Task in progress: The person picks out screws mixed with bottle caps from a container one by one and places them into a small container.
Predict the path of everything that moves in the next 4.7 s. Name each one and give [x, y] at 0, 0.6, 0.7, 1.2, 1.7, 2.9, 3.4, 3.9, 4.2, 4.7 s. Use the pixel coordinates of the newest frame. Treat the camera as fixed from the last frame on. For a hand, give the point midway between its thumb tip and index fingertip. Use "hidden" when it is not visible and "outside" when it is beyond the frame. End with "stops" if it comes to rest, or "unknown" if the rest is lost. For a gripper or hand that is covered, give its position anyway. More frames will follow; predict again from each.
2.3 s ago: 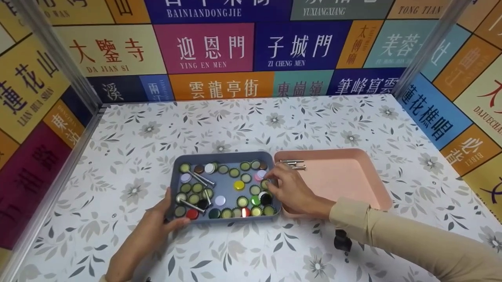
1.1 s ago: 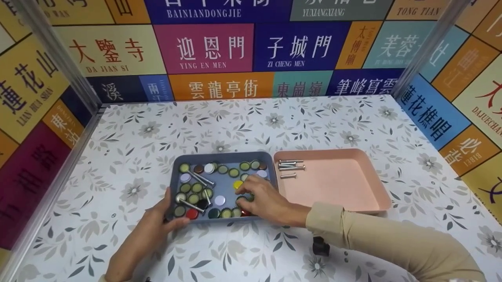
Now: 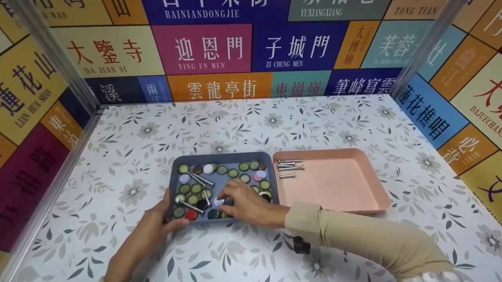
right hand: [222, 201] [216, 204] [215, 205] [206, 208] [203, 210] [205, 211] [206, 212] [209, 207] [210, 204] [209, 200]

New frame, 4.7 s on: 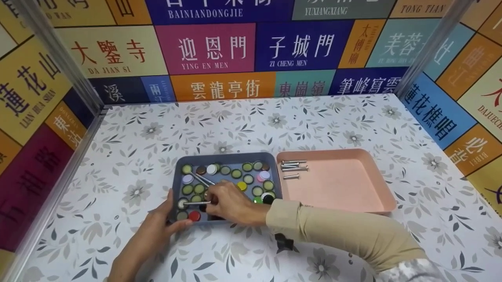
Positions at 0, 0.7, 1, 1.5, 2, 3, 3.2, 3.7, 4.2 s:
long silver screw: [196, 204] [202, 197] [207, 196] [216, 195] [226, 193] [244, 185] [247, 183] [258, 178] [266, 173]
right hand: [213, 201] [220, 195] [225, 192] [233, 190] [241, 189] [260, 182] [263, 180] [274, 175] [282, 170]

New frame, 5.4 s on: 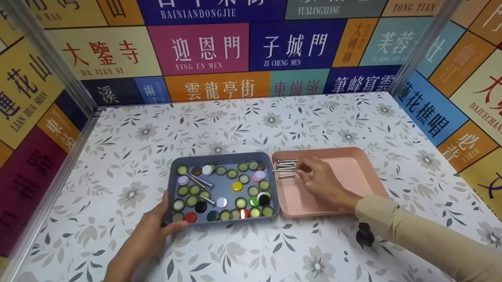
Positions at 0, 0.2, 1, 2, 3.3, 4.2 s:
long silver screw: [285, 170] [288, 174] [289, 180] [290, 178] hidden [289, 175]
right hand: [301, 168] [304, 171] [303, 174] [302, 175] [281, 183] [259, 195]

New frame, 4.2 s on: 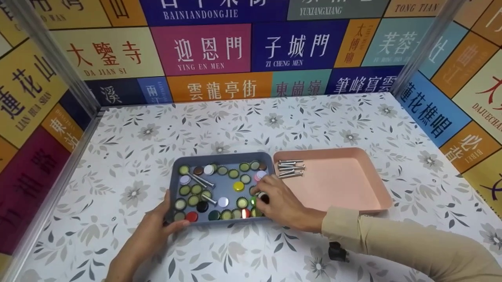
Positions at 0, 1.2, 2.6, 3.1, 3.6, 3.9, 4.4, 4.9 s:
right hand: [260, 194] [235, 201] [217, 199] [219, 201] [218, 199] [219, 199] [221, 197] [226, 193]

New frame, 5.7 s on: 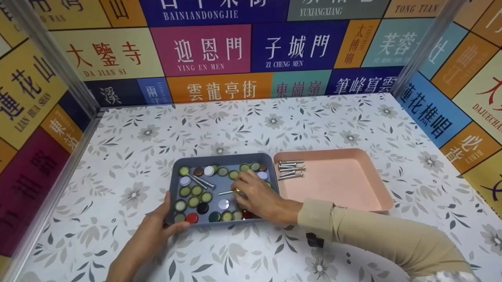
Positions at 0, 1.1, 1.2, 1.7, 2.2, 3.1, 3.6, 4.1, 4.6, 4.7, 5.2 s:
short silver screw: [226, 193] [250, 189] [252, 187] [263, 185] [274, 182] [286, 180] [286, 184] [286, 183] [286, 182] [286, 181] hidden
right hand: [237, 188] [261, 186] [262, 184] [273, 182] [284, 180] [297, 178] [295, 181] [295, 179] [293, 178] [292, 178] [283, 175]

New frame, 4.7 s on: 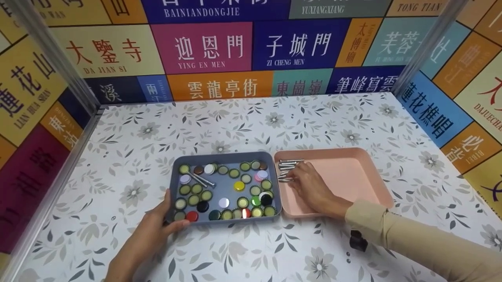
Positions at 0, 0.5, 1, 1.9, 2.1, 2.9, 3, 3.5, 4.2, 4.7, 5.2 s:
right hand: [293, 177] [283, 174] [276, 178] [255, 185] [250, 186] [235, 189] [235, 189] [227, 186] [220, 185] [217, 180] [214, 181]

